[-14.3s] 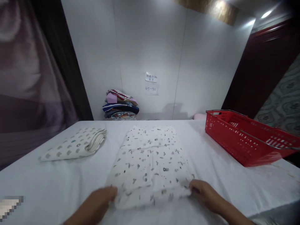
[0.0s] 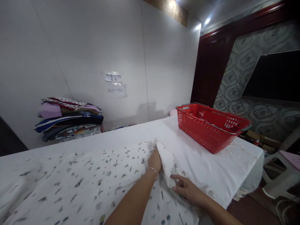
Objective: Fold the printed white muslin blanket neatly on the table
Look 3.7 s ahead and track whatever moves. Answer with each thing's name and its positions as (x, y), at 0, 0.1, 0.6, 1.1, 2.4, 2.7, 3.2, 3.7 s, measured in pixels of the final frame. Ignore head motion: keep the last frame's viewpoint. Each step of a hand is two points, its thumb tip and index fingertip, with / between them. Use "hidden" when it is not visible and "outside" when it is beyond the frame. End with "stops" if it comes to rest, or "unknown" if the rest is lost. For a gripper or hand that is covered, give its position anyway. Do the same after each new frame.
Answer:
printed white muslin blanket: (108, 184) (108, 184) (90, 202) outside outside outside outside outside
left hand: (160, 154)/(160, 151) (158, 155)/(159, 155) (128, 178)/(132, 173) outside/(122, 216) outside outside outside (132, 211)/(139, 196)
right hand: (173, 187)/(170, 177) (171, 176)/(170, 172) (176, 157)/(175, 156) (147, 211)/(142, 192) outside outside outside (194, 182)/(188, 181)

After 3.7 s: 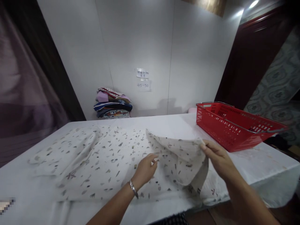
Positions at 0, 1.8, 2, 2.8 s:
printed white muslin blanket: (127, 164) (136, 169) (137, 166) (138, 167)
left hand: (155, 161)/(159, 156) (138, 141)/(139, 134) (138, 142)/(141, 139) (138, 141)/(139, 135)

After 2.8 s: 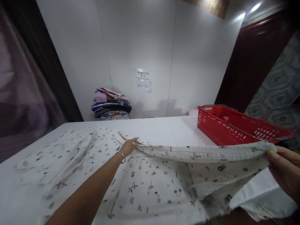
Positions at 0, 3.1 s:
printed white muslin blanket: (136, 176) (146, 162)
left hand: (136, 145)/(138, 139) (144, 202)/(145, 205)
right hand: (266, 154)/(263, 147) (246, 166)/(244, 167)

